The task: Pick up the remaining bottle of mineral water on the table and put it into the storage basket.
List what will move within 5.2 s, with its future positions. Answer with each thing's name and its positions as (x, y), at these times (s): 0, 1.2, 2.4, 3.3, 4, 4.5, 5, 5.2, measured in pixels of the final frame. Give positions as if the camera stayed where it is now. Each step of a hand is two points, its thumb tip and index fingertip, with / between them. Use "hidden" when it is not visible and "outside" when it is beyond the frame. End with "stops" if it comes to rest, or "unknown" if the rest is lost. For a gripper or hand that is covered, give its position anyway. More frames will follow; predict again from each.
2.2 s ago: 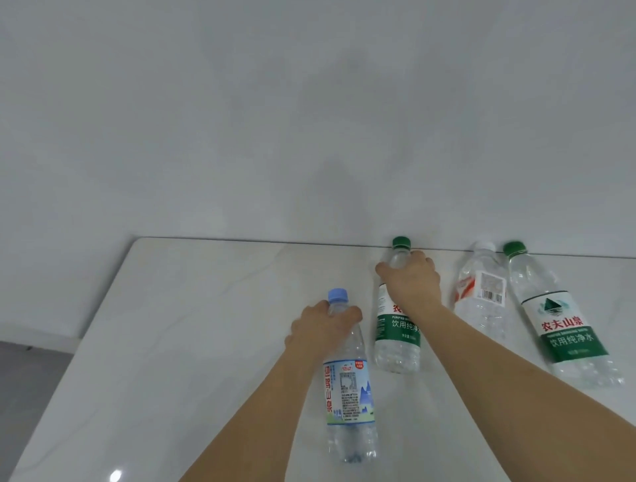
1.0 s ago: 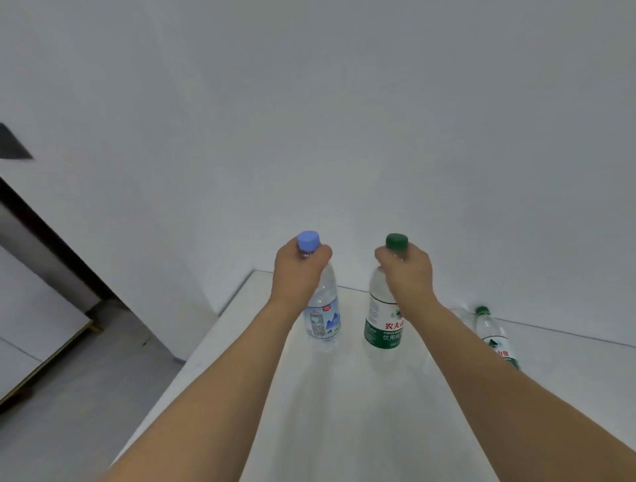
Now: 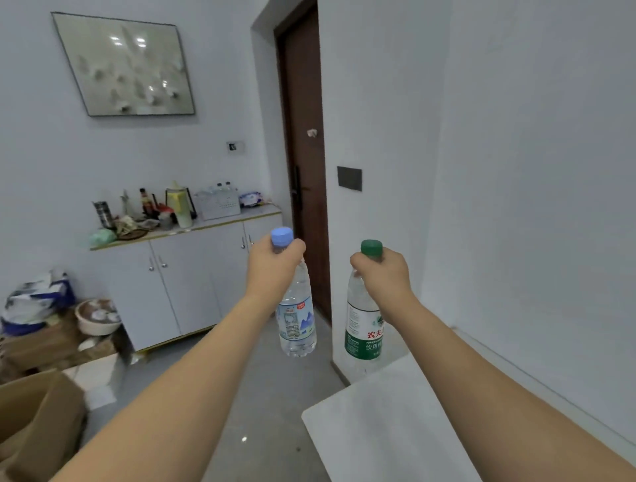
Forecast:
blue-capped water bottle: (294, 302) (206, 207) (157, 183) (181, 164) (177, 156) (192, 154) (200, 164) (201, 171)
green-capped, green-label water bottle: (365, 314) (235, 206) (169, 180) (193, 167) (184, 156) (199, 153) (206, 165) (208, 172)
left hand: (298, 249)/(292, 258) (223, 199)/(220, 207) (181, 187)/(181, 190) (196, 165)/(195, 169) (194, 156)/(195, 159) (202, 152)/(200, 155) (208, 173)/(206, 174) (207, 183)/(206, 183)
right hand: (356, 260)/(362, 268) (257, 204)/(260, 208) (201, 186)/(200, 185) (211, 169)/(213, 171) (205, 159)/(207, 160) (211, 153)/(213, 156) (209, 174)/(215, 177) (210, 183)/(215, 184)

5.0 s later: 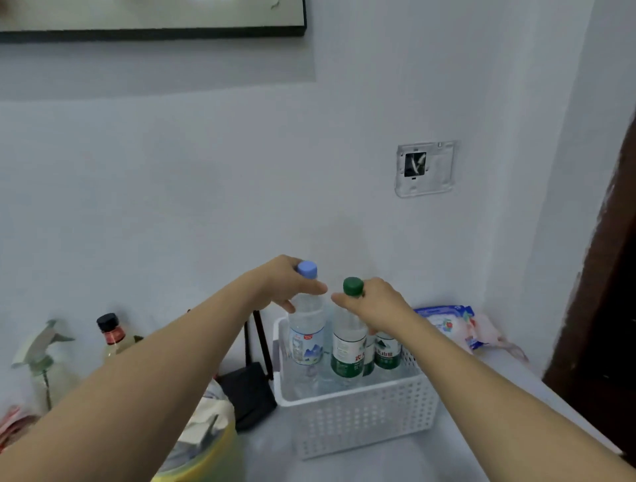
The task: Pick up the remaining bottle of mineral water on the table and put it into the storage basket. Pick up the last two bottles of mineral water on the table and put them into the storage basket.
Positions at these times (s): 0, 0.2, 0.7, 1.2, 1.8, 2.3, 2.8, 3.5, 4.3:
blue-capped water bottle: (307, 333) (307, 342) (311, 364) (290, 374) (290, 374) hidden hidden hidden hidden
green-capped, green-label water bottle: (349, 340) (345, 344) (339, 360) (319, 364) (319, 364) hidden hidden hidden hidden
left hand: (326, 287)/(316, 279) (319, 317)/(312, 308) (306, 350)/(302, 331) (333, 274)/(325, 270) (510, 291)/(495, 275) unknown
right hand: (331, 292)/(354, 305) (327, 317)/(349, 324) (319, 345)/(334, 345) (366, 310)/(376, 295) outside unknown

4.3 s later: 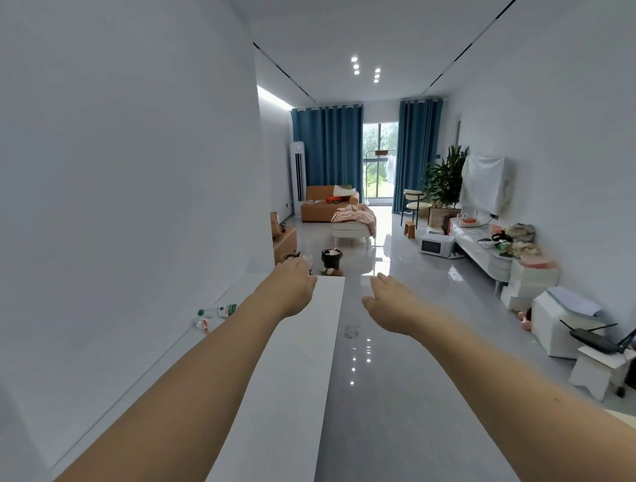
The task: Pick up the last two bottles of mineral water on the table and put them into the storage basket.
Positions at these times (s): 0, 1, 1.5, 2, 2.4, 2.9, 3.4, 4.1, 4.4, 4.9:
white-capped, red-label water bottle: (210, 325) (210, 325) (210, 325) (210, 325) (210, 325) (210, 325) (214, 327) (212, 342) (216, 330) (221, 303)
green-capped, green-label water bottle: (223, 312) (223, 312) (223, 312) (223, 312) (223, 312) (223, 312) (225, 312) (227, 323) (232, 309) (228, 287)
left hand: (312, 274)/(306, 268) (350, 224)/(344, 220) (331, 208)/(328, 210) (293, 210)/(287, 211) (226, 233)/(215, 236) (207, 256)/(194, 261) (210, 304)/(206, 313) (211, 317)/(201, 328) (217, 308)/(208, 317) (215, 278)/(213, 282)
right hand: (367, 294)/(374, 278) (378, 230)/(381, 223) (355, 212)/(359, 210) (316, 214)/(316, 214) (250, 231)/(243, 228) (233, 250)/(227, 249) (223, 300)/(221, 299) (218, 313)/(214, 313) (228, 302)/(224, 299) (223, 271)/(218, 270)

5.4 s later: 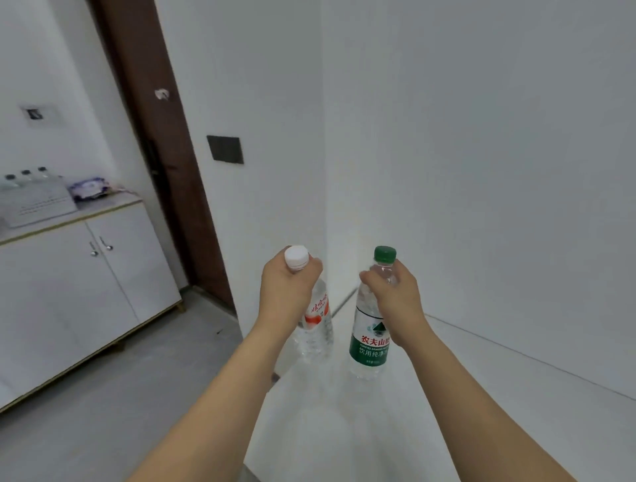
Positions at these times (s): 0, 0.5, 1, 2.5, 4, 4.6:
white-capped, red-label water bottle: (312, 312) (94, 320) (101, 252) outside (38, 176) (44, 191)
green-capped, green-label water bottle: (374, 318) (189, 297) (167, 243) (42, 176) (57, 176) (60, 188)
left hand: (316, 262)/(307, 269) (98, 255)/(91, 264) (101, 213)/(96, 220) outside (42, 165)/(34, 165) (45, 180)/(39, 177)
right hand: (363, 273)/(369, 271) (161, 236)/(165, 243) (141, 198)/(145, 202) (23, 145)/(24, 145) (38, 159)/(42, 157) (44, 175)/(46, 171)

